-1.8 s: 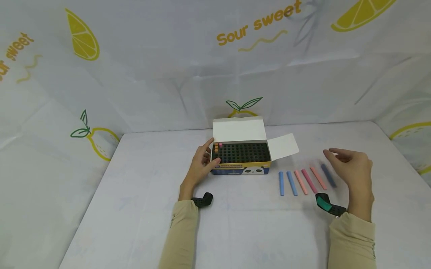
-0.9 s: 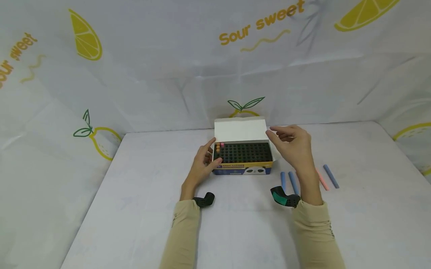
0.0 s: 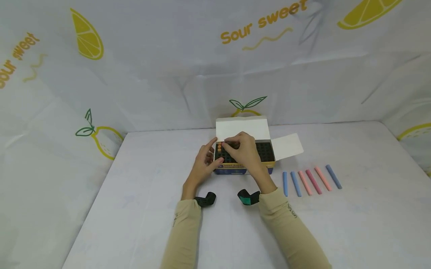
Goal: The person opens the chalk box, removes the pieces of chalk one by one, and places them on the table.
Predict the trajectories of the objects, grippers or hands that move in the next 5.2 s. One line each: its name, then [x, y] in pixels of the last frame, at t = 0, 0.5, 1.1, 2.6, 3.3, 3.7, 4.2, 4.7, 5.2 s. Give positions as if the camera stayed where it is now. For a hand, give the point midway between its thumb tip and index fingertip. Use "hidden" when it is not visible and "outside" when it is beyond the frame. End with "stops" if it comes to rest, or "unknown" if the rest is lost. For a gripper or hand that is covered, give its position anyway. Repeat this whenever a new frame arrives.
dark pink chalk stick: [224, 145] [224, 145] [224, 141] [237, 140] [262, 144] [274, 144] [299, 148] [339, 159] [350, 175]
right hand: [229, 144] [229, 145] [228, 139] [240, 136] [267, 143] [279, 141] [306, 146] [345, 154] [356, 169]

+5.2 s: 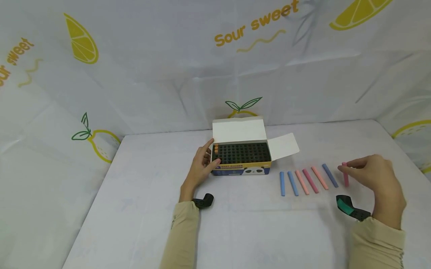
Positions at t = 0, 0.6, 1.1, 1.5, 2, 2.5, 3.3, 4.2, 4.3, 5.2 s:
right hand: [352, 168] [344, 166] [342, 165] [343, 166] [342, 164] [342, 163] [330, 141] [239, 141] [231, 143] [222, 153]

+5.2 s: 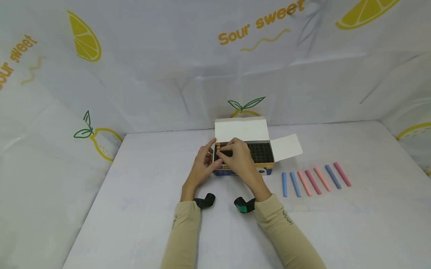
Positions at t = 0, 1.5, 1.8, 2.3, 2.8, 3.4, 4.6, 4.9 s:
orange-brown chalk stick: [218, 151] [218, 144] [226, 141] [248, 142] [288, 144] [331, 153] [349, 168] [348, 169]
right hand: [224, 152] [223, 138] [230, 134] [253, 138] [295, 137] [338, 145] [351, 162] [351, 163]

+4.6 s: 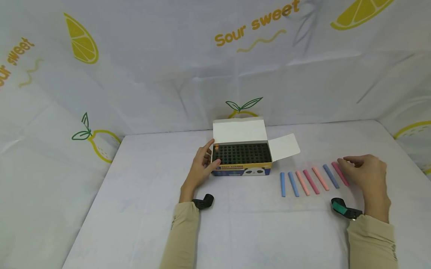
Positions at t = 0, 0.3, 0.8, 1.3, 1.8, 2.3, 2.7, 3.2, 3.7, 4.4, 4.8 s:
right hand: [349, 161] [349, 163] [349, 164] [349, 163] [353, 155] [346, 137] [320, 129] [272, 129] [234, 139] [220, 148] [221, 150]

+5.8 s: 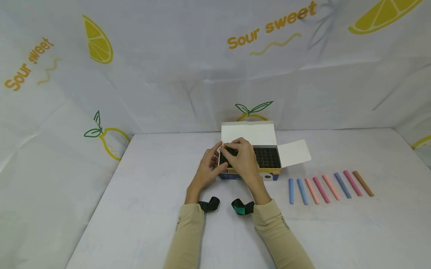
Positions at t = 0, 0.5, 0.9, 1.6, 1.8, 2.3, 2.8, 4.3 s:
orange-brown chalk stick: [224, 146] [224, 146] [228, 145] [235, 146] [240, 148] [260, 148] [278, 148] [363, 155]
right hand: [227, 148] [228, 147] [231, 142] [239, 142] [243, 143] [265, 145] [285, 142] [372, 149]

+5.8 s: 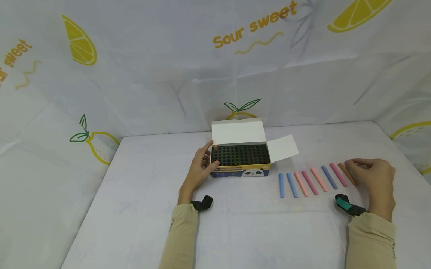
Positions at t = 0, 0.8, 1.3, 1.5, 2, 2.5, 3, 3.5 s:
right hand: [358, 164] [359, 161] [361, 149] [355, 145] [329, 129] [296, 122] [255, 129] [222, 142]

